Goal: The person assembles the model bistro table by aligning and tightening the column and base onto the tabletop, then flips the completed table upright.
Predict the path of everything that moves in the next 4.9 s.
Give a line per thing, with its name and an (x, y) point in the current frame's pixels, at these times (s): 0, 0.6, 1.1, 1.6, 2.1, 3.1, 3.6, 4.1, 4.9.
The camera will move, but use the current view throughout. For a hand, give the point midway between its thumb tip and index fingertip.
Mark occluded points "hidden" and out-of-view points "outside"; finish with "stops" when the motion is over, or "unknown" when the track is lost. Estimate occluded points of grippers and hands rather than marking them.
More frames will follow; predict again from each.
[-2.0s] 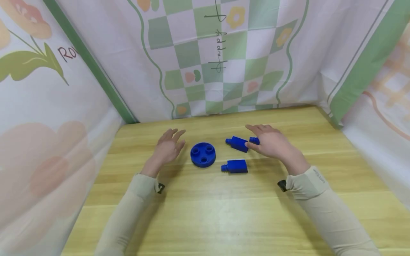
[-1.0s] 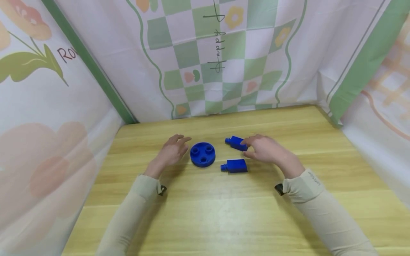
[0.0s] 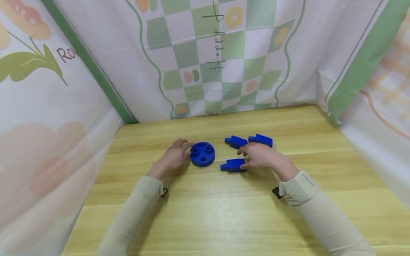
blue threaded table leg: (234, 166) (234, 165) (234, 161) (235, 155) (234, 151) (217, 148) (212, 149) (209, 151) (204, 154)
right hand: (248, 161) (248, 165) (248, 159) (246, 153) (243, 149) (226, 146) (219, 147) (214, 150) (210, 153)

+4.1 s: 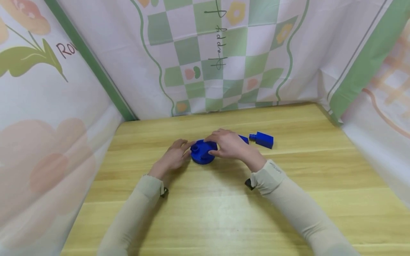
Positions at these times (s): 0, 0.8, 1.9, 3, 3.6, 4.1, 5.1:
blue threaded table leg: (209, 149) (205, 151) (200, 151) stops
right hand: (215, 147) (211, 151) (207, 150) (211, 148) (212, 153) (209, 153) (215, 150)

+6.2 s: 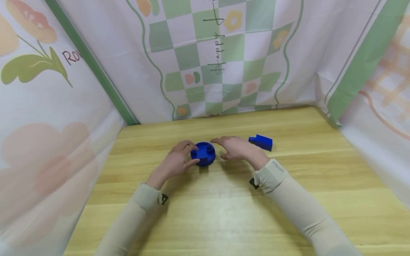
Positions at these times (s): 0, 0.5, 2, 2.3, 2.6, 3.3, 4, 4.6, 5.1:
blue threaded table leg: (202, 156) (200, 154) (196, 149) stops
left hand: (207, 155) (207, 154) (203, 149) (203, 149) (202, 147) (200, 146) stops
right hand: (224, 149) (225, 148) (239, 141) (243, 141) (246, 141) (249, 144) (248, 141) (246, 135) (244, 132)

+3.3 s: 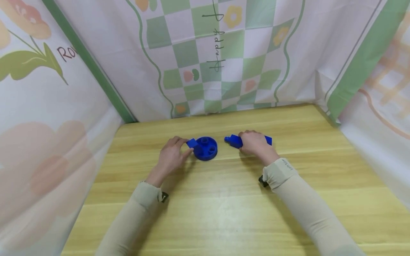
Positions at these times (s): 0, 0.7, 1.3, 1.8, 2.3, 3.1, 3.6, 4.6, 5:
blue threaded table leg: (235, 141) (235, 139) (235, 135) (235, 133) (233, 133) (228, 135) (225, 137) (219, 140) (217, 142)
right hand: (248, 143) (247, 140) (245, 134) (244, 131) (241, 130) (236, 131) (233, 133) (225, 138) (223, 140)

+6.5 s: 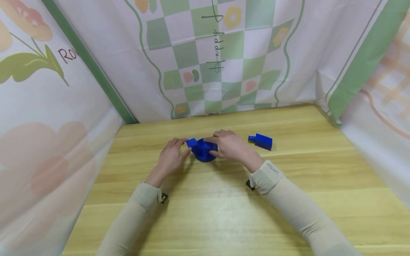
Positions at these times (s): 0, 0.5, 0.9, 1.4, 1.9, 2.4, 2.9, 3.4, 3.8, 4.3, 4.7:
right hand: (216, 146) (214, 144) (216, 142) (217, 142) (222, 143) (221, 146) (222, 147) (221, 147) (224, 145) (231, 143) (233, 142)

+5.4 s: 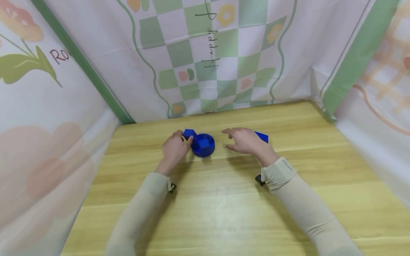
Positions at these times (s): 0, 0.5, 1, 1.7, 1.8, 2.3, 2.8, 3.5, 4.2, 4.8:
blue threaded table leg: (192, 137) (191, 135) (191, 135) (191, 135) (191, 135) (192, 134) (192, 133) (196, 131) (201, 130) (204, 130)
blue threaded table leg: (263, 137) (263, 137) (263, 137) (263, 137) (263, 137) (263, 137) (263, 137) (263, 137) (255, 139) (255, 140)
left hand: (196, 136) (196, 133) (194, 140) (206, 145) (207, 144) (207, 144) (210, 144) (208, 143) (206, 142) (204, 143)
right hand: (232, 139) (236, 139) (238, 137) (245, 136) (246, 136) (250, 135) (251, 135) (260, 135) (266, 136) (269, 139)

